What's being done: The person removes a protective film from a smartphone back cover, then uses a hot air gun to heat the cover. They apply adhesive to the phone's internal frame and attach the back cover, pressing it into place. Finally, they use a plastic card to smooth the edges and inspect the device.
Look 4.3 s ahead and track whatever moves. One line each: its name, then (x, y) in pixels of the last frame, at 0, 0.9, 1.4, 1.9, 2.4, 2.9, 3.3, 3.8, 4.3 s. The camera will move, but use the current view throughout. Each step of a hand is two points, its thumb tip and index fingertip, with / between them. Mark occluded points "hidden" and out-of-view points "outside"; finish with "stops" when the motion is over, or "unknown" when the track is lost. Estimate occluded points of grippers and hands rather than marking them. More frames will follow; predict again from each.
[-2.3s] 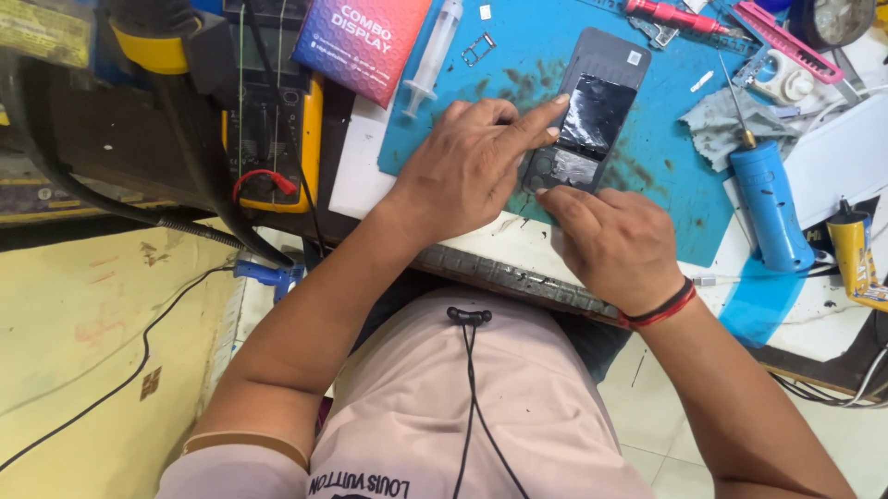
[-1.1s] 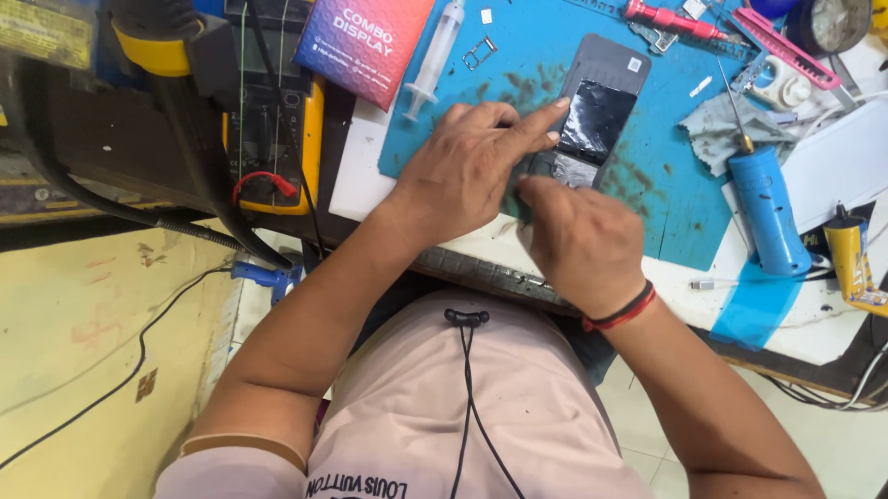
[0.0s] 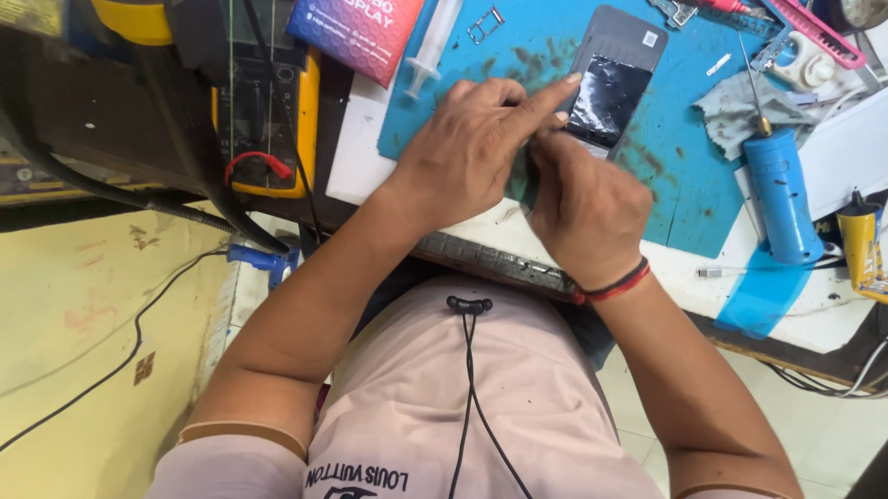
left hand: (515, 140)/(569, 71) (521, 139)/(570, 77) (514, 146)/(566, 74) (510, 191)/(532, 167) (566, 227)/(559, 153) (554, 210)/(548, 157) (544, 195)/(539, 141) (547, 197)/(548, 143) (546, 196)/(560, 157)
right hand: (545, 158)/(540, 145) (538, 164)/(541, 137) (603, 165)/(630, 170) (584, 153)/(618, 138) (586, 153)/(618, 139) (618, 149)/(630, 139) (567, 170)/(562, 163) (648, 143)/(666, 120) (591, 149)/(627, 112)

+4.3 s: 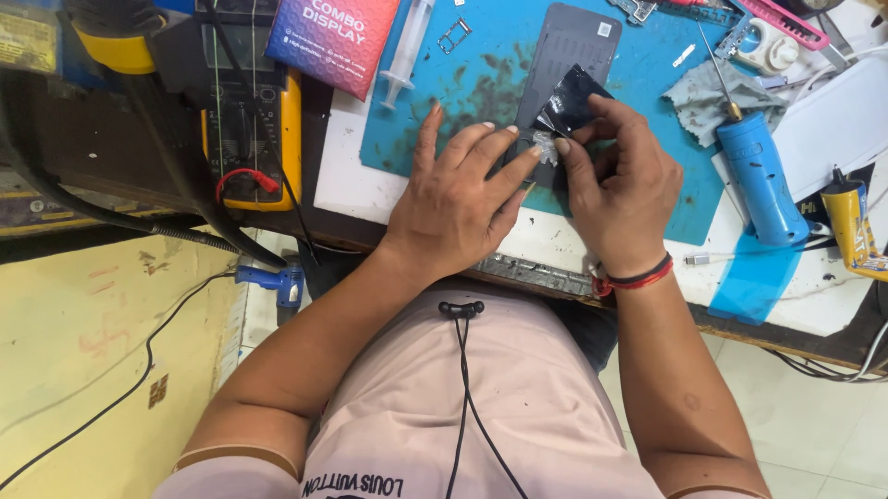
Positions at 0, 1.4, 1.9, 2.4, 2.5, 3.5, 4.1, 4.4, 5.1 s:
teal phone back cover with grey inner side: (566, 97) (569, 93) (570, 96) (568, 99) (570, 99) (565, 105) (549, 154) (582, 148) (682, 130)
left hand: (523, 191)/(534, 152) (523, 197)/(526, 165) (522, 196)/(524, 165) (520, 195)/(524, 165) (520, 195)/(524, 166) (525, 210)/(517, 119) (550, 255)/(531, 159) (513, 234)/(537, 198) (466, 132)/(462, 79)
right hand: (564, 143)/(594, 102) (545, 148)/(568, 161) (548, 151)/(568, 160) (548, 155)/(566, 163) (546, 155)/(569, 164) (563, 185)/(581, 171) (593, 156)/(605, 117) (605, 210)/(622, 175) (701, 166)/(795, 128)

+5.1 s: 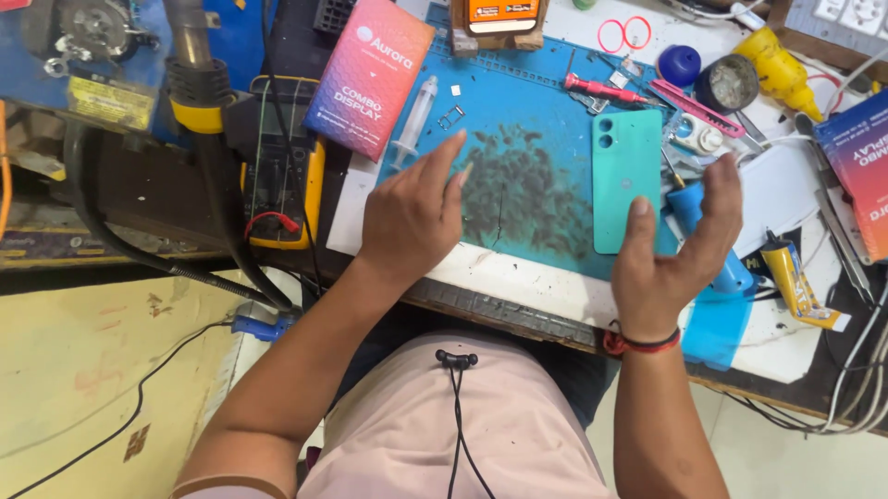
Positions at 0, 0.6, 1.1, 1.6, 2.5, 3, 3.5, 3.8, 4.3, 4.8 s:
teal phone back cover with grey inner side: (627, 180) (625, 173) (645, 169) (625, 177) stops
small SIM card tray: (451, 116) (451, 116) (451, 116) (481, 92) (538, 166) (553, 216) (569, 268) (566, 262) (575, 256) (565, 253)
green smartphone with exposed battery: hidden hidden hidden hidden hidden (483, 186) (480, 206) (474, 208) stops
yellow-green rubber band: hidden hidden hidden hidden hidden (483, 187) (469, 214) stops
left hand: (460, 179)/(457, 139) (449, 122)/(463, 76) (501, 171)/(505, 146) (457, 241)/(421, 139) unknown
right hand: (645, 207)/(707, 177) (591, 224)/(660, 189) (687, 191)/(708, 178) (484, 100)/(492, 78) (532, 170)/(539, 156) (592, 229)/(600, 213) (573, 279)/(588, 263) (568, 274)/(587, 260) stops

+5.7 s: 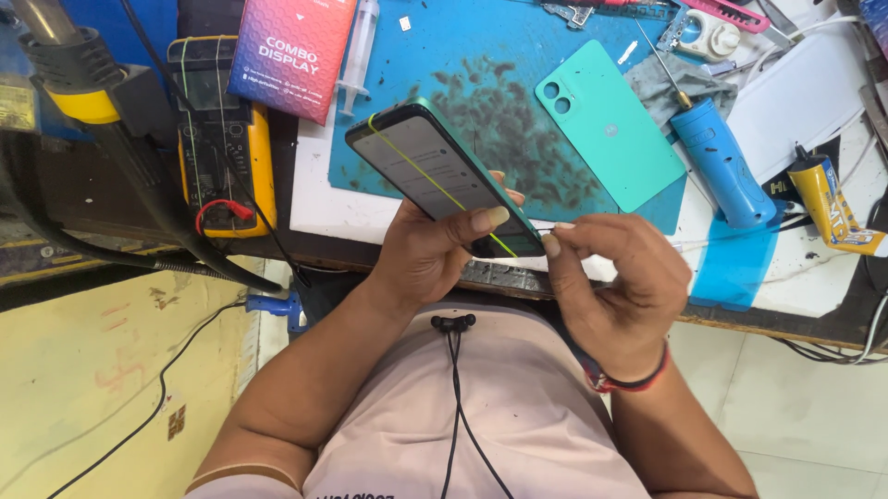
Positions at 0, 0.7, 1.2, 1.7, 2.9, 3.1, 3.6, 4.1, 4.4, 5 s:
green smartphone with exposed battery: (444, 179) (473, 187) (541, 262) (544, 199) (553, 254) (551, 241) (535, 247) (470, 174) (520, 242) (478, 192)
yellow-green rubber band: (437, 187) (465, 199) (539, 273) (552, 195) (566, 238) (567, 233) (544, 233) (488, 136) (579, 173) (624, 164)
left hand: (487, 222)/(488, 180) (425, 224)/(496, 161) (407, 244)/(545, 263) (521, 232)/(555, 215) (537, 288)/(559, 205) (538, 279)/(564, 258) (524, 280)/(557, 267) (473, 187)/(518, 137) (521, 267)/(556, 234) (470, 212)/(527, 151)
right hand: (548, 244)/(564, 222) (568, 229)/(571, 208) (611, 191)/(608, 166) (548, 224)/(584, 197) (659, 201)/(630, 217) (662, 189)/(637, 208) (651, 183)/(628, 203) (575, 243)/(566, 248) (601, 184)/(590, 189) (638, 182)/(627, 188)

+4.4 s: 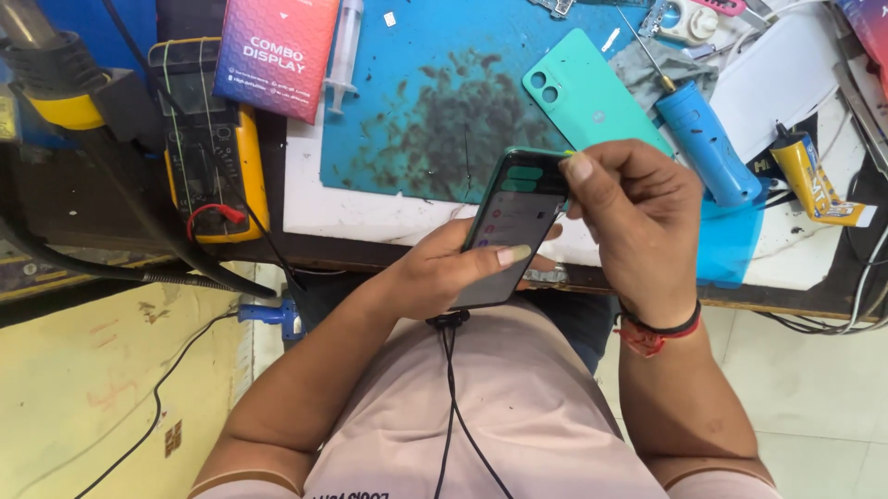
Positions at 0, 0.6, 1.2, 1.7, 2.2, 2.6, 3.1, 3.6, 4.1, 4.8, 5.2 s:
teal phone back cover with grey inner side: (597, 104) (597, 104) (598, 103) (625, 98) (689, 18) (689, 18) (689, 18) (689, 18) (689, 18) (638, 39) (484, 148)
glossy black film sheet: hidden hidden hidden hidden hidden hidden hidden hidden hidden (642, 66) (490, 160)
green smartphone with exposed battery: (511, 229) (462, 178) (462, 175) (437, 178) (486, 135) (495, 126) (488, 130) (502, 125) (497, 132) stops
yellow-green rubber band: (566, 157) (611, 148) hidden hidden hidden hidden hidden hidden hidden hidden hidden
left hand: (512, 253)/(546, 220) (459, 198)/(514, 138) (460, 204)/(515, 143) (419, 162)/(465, 130) (487, 151)/(490, 132) (489, 186)/(498, 150) (508, 228)/(495, 171) (514, 228)/(487, 148) (513, 223)/(494, 160) (468, 243)/(460, 191) (446, 129)/(467, 107)
right hand: (588, 167)/(578, 173) (625, 165)/(614, 171) (599, 149)/(650, 92) (645, 108)/(670, 88) (504, 222)/(537, 161) (553, 178)/(542, 156) (541, 187)/(540, 165) (547, 180)/(551, 162) (549, 185)/(554, 164) (686, 115)/(649, 142) (598, 224)/(565, 228)

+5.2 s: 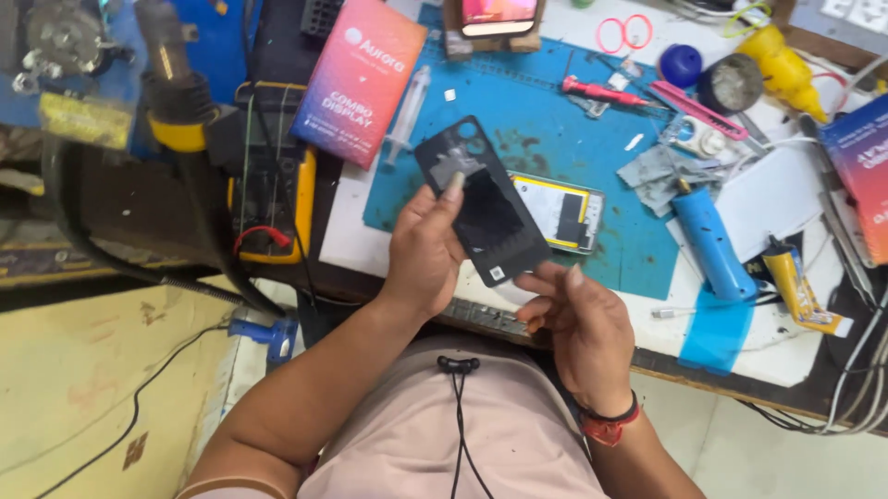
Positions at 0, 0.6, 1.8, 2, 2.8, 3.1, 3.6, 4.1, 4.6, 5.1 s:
teal phone back cover with grey inner side: (481, 200) (374, 49) (381, 87) stops
glossy black film sheet: (484, 211) (372, 49) (380, 85) stops
green smartphone with exposed battery: (541, 212) (541, 212) (541, 212) (541, 212) (487, 187) (491, 186) (499, 190) stops
yellow adhesive tube: (795, 286) (755, 227) (518, 273) (507, 271) (473, 141) (463, 133) (489, 130) (567, 137) (616, 154) (629, 173)
left hand: (450, 181)/(469, 164) (364, 66)/(366, 28) (484, 271)/(488, 232) (458, 255)/(485, 236) (473, 216)/(451, 185) (473, 213)/(453, 183) (477, 213)/(458, 186) stops
right hand: (577, 274)/(548, 276) (740, 246)/(777, 226) (541, 280)/(523, 256) (523, 287)/(509, 263) (484, 146)/(493, 131) (475, 137)/(483, 126) (502, 125)/(510, 123) (577, 130)/(585, 124) (626, 147)/(636, 143) (636, 166)/(644, 169)

